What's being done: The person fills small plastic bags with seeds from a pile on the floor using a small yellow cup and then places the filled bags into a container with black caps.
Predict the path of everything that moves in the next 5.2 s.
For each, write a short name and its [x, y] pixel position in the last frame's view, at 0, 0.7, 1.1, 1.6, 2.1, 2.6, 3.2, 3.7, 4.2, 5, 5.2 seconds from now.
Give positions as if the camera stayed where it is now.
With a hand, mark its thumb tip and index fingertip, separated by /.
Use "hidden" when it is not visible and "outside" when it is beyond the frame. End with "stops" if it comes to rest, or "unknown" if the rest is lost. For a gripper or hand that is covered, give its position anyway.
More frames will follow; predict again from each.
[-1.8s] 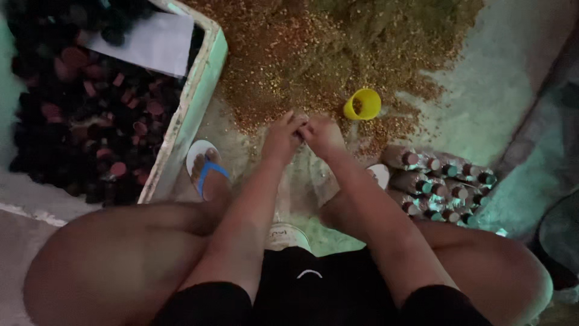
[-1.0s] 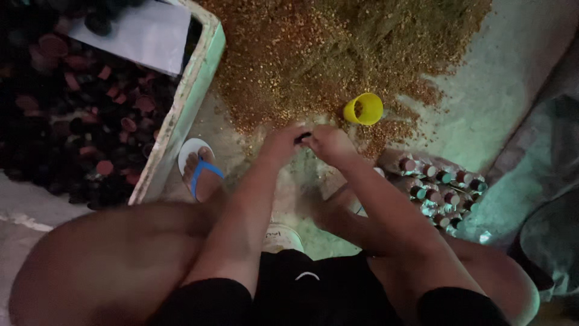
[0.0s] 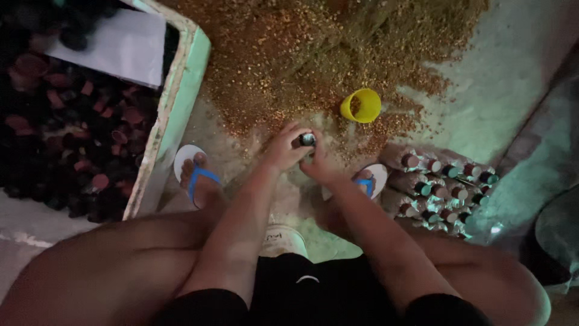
filled plastic bag with black neck: [303, 143] [9, 169] [25, 157] [44, 153] [2, 168] outside [288, 149] [295, 156] [286, 154] [283, 150] [282, 145]
black cap: hidden hidden hidden hidden hidden [56, 141] [315, 136] [303, 152] [291, 151] [283, 144] [282, 140]
left hand: [312, 142]/[310, 128] [100, 125]/[73, 110] [92, 123]/[72, 120] [105, 119]/[84, 119] [58, 129]/[39, 137] [44, 119]/[25, 123] [306, 141]/[302, 124] [298, 151]/[298, 136] [294, 154]/[290, 137] [282, 147]/[270, 132] [279, 147]/[267, 134]
right hand: [302, 157]/[312, 130] [147, 121]/[114, 83] [142, 105]/[148, 106] [134, 107]/[137, 97] [139, 118]/[134, 113] [110, 132]/[118, 120] [325, 128]/[325, 121] [305, 146]/[304, 139] [297, 146]/[299, 145] [282, 149]/[286, 138] [277, 151]/[283, 141]

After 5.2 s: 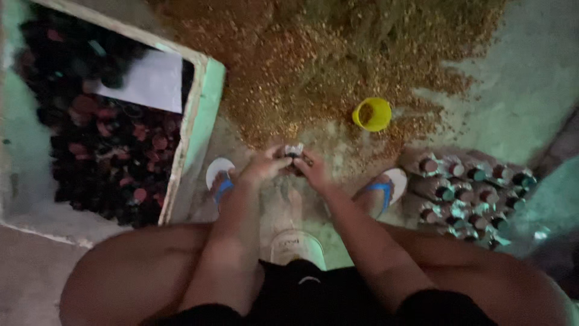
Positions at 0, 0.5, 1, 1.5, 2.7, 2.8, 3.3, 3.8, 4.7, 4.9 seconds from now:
filled plastic bag with black neck: [293, 159] [340, 183] [411, 214] [427, 197] [406, 207] stops
black cap: [292, 155] [345, 177] [415, 208] [433, 195] [420, 207] stops
clear plastic bag: hidden hidden hidden hidden hidden hidden [141, 99] [156, 91] [243, 145] [274, 164]
left hand: [293, 160]/[283, 147] [351, 175]/[335, 158] [398, 200]/[392, 186] [413, 188]/[405, 172] [270, 124]/[272, 123] [259, 129]/[261, 125] [164, 153]/[164, 146] [169, 145]/[168, 140] [147, 150]/[193, 122] [233, 166]/[236, 162]
right hand: [291, 164]/[298, 153] [335, 160]/[338, 158] [401, 193]/[391, 192] [412, 183]/[403, 182] [287, 155]/[286, 157] [275, 149]/[277, 151] [168, 117]/[174, 112] [174, 114]/[183, 110] [284, 145]/[296, 120] [306, 152]/[313, 125]

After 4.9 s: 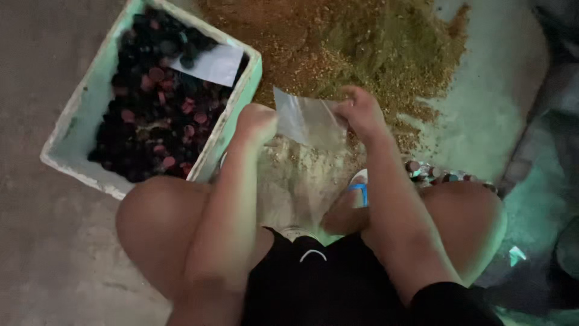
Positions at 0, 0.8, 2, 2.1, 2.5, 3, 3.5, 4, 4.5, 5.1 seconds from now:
clear plastic bag: [309, 120] [321, 133] [312, 143] [314, 146] [321, 136] [312, 128] [299, 128] [303, 111] [311, 121] [303, 126]
small yellow cup: [372, 126] [372, 126] [372, 126] [372, 126] [372, 126] [372, 128] [339, 136] [328, 109] [345, 116] [329, 121]
left hand: [279, 117]/[278, 121] [295, 118]/[293, 118] [304, 130]/[298, 122] [303, 135]/[298, 124] [318, 136]/[313, 138] [300, 132]/[301, 136] [289, 130]/[287, 136] [297, 120]/[298, 119] [307, 110]/[305, 109] [315, 135]/[316, 115]
right hand: [335, 110]/[341, 96] [339, 123]/[341, 103] [320, 136]/[327, 144] [326, 131]/[329, 138] [327, 133]/[325, 132] [349, 138]/[385, 134] [328, 150]/[347, 139] [319, 116]/[335, 113] [338, 125]/[353, 109] [327, 139]/[330, 108]

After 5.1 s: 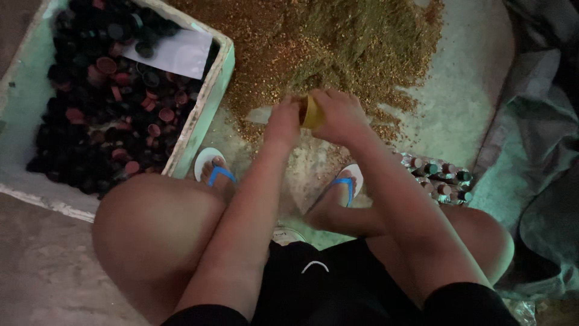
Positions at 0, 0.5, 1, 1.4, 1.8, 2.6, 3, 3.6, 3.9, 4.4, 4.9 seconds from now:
clear plastic bag: [280, 116] [281, 124] [289, 114] [286, 123] [287, 111] [296, 114] [286, 116] [287, 109] [290, 106] [305, 107] [297, 126]
small yellow cup: [312, 111] [307, 109] [307, 103] [322, 123] [323, 96] [312, 106] [299, 105] [311, 98] [352, 114] [361, 118] [362, 123]
left hand: [294, 125]/[295, 103] [305, 122]/[302, 99] [296, 112]/[296, 105] [289, 127]/[287, 128] [287, 116]/[287, 105] [295, 117]/[296, 109] [294, 120]/[296, 108] [292, 115]/[290, 108] [287, 114]/[293, 99] [303, 114]/[306, 99] [288, 118]/[285, 124]
right hand: [309, 131]/[311, 96] [317, 117]/[307, 95] [313, 113]/[305, 85] [313, 131]/[328, 113] [311, 103]/[334, 98] [324, 113]/[314, 87] [314, 114]/[301, 92] [311, 112]/[311, 82] [346, 124]/[358, 114] [360, 119]/[361, 118] [312, 117]/[318, 131]

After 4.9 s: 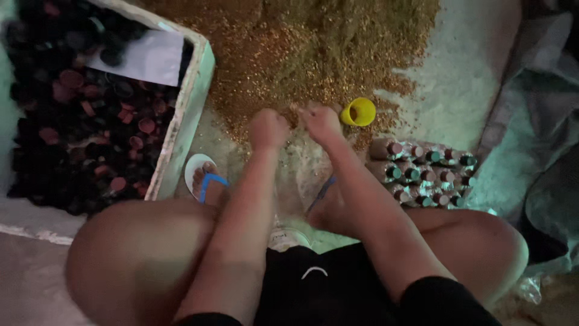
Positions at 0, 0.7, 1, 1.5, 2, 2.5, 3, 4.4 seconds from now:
clear plastic bag: [289, 120] [303, 114] [304, 114] [301, 105] [302, 108] [300, 99] [310, 84] [291, 102]
left hand: [279, 113]/[276, 119] [297, 110]/[290, 114] [304, 100]/[297, 103] [249, 96]/[255, 101] [246, 94]/[255, 101] [301, 114]/[295, 80] [313, 125]/[302, 83] [283, 94]/[284, 101]
right hand: [305, 108]/[313, 123] [290, 136]/[302, 95] [288, 122]/[290, 109] [293, 99]/[305, 107] [294, 104]/[301, 112] [294, 83]/[299, 78] [303, 132]/[308, 94] [320, 98]/[314, 109]

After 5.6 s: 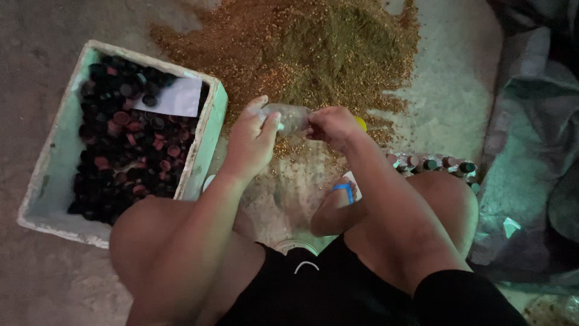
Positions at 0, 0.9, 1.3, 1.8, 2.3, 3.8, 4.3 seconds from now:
clear plastic bag: [288, 120] [295, 116] [290, 116] [288, 119] [288, 125] [289, 164] [280, 121]
left hand: [276, 111]/[278, 111] [268, 98]/[271, 86] [269, 106]/[273, 86] [278, 111]/[283, 128] [281, 113]/[282, 127] [291, 161]/[292, 130] [261, 117]/[259, 130]
right hand: [311, 115]/[310, 121] [320, 110]/[310, 104] [312, 120]/[310, 111] [307, 124]/[307, 119] [305, 131]/[303, 128] [283, 144]/[276, 159] [306, 124]/[305, 116]

